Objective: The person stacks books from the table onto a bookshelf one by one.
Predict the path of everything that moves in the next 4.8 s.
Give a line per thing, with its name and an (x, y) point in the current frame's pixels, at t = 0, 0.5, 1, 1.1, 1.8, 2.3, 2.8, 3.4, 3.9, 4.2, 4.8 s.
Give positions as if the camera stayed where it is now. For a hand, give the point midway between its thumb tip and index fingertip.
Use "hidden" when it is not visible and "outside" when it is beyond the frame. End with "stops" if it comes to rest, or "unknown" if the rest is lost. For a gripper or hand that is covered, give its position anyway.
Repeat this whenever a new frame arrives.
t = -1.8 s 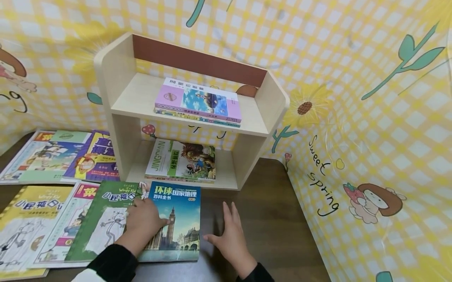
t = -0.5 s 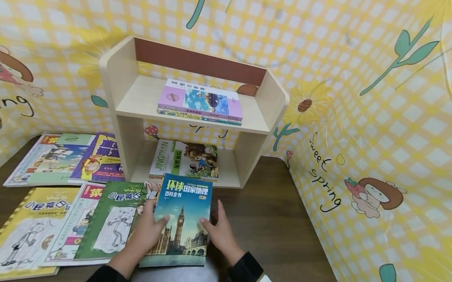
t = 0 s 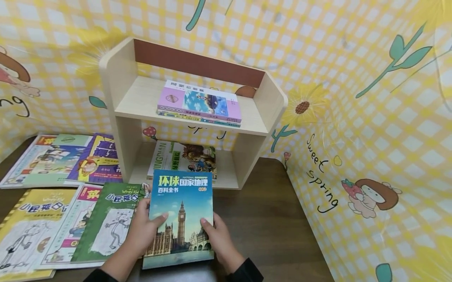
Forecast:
blue geography book with Big Ben cover: (181, 217) (180, 215) (184, 218) (187, 219) (193, 226) (193, 225) (189, 211) (184, 193) (178, 177) (178, 170) (193, 126)
left hand: (156, 205) (153, 205) (153, 210) (152, 213) (150, 209) (151, 213) (148, 208) (141, 200) (133, 191) (132, 181) (150, 132)
right hand: (197, 213) (199, 213) (204, 211) (207, 211) (212, 213) (211, 205) (220, 184) (228, 177) (221, 185) (220, 184) (230, 144)

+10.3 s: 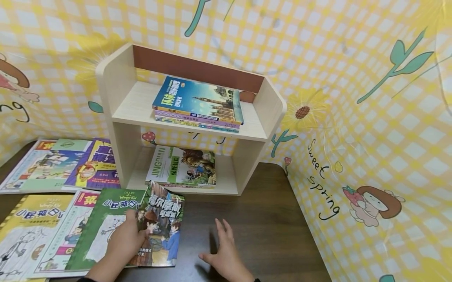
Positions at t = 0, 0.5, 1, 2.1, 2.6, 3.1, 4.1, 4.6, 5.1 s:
Sherlock Holmes cartoon book: (157, 224) (159, 224) (167, 214) (181, 223) (184, 228) (184, 225) (185, 199) (177, 193) (178, 193)
left hand: (136, 221) (140, 219) (145, 212) (141, 202) (149, 214) (153, 214) (148, 205) (143, 201) (147, 200)
right hand: (201, 234) (189, 224) (184, 225) (204, 224) (210, 223) (213, 213) (224, 189) (206, 198) (203, 201)

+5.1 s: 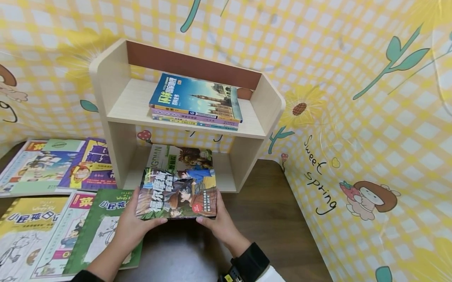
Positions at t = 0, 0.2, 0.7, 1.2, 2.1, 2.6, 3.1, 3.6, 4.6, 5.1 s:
Sherlock Holmes cartoon book: (177, 193) (178, 192) (179, 190) (178, 183) (180, 170) (181, 165) stops
left hand: (146, 200) (147, 199) (150, 194) (151, 190) (154, 176) (155, 172) unknown
right hand: (202, 200) (201, 198) (197, 193) (196, 188) (194, 179) (195, 175) (195, 173) (195, 174) (194, 210) (197, 220)

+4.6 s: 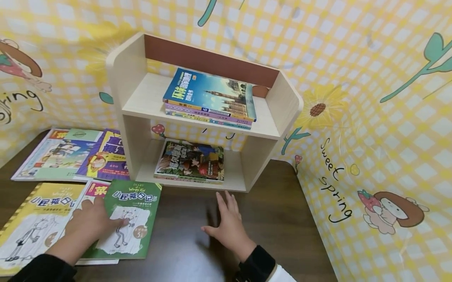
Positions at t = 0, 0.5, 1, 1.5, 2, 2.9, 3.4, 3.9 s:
green Diary of a Wimpy Kid book: (124, 219) (126, 218) (125, 219) (134, 217) (144, 215) (181, 218) (185, 236) (186, 244)
left hand: (109, 211) (108, 220) (106, 225) unknown
right hand: (203, 207) (205, 218) (207, 221) (205, 220) (186, 217) (192, 220) (197, 233) (202, 241)

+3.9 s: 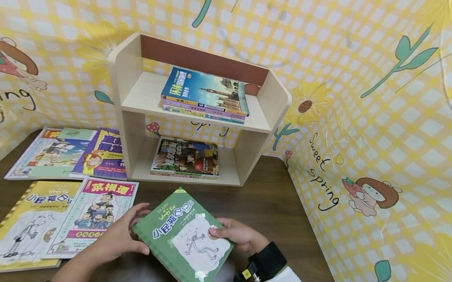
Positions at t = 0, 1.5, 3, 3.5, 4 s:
green Diary of a Wimpy Kid book: (184, 237) (180, 194) (200, 113) (202, 101) (204, 93)
left hand: (144, 222) (138, 200) (164, 111) (168, 96) (170, 86)
right hand: (200, 231) (218, 173) (231, 126) (230, 113) (229, 105)

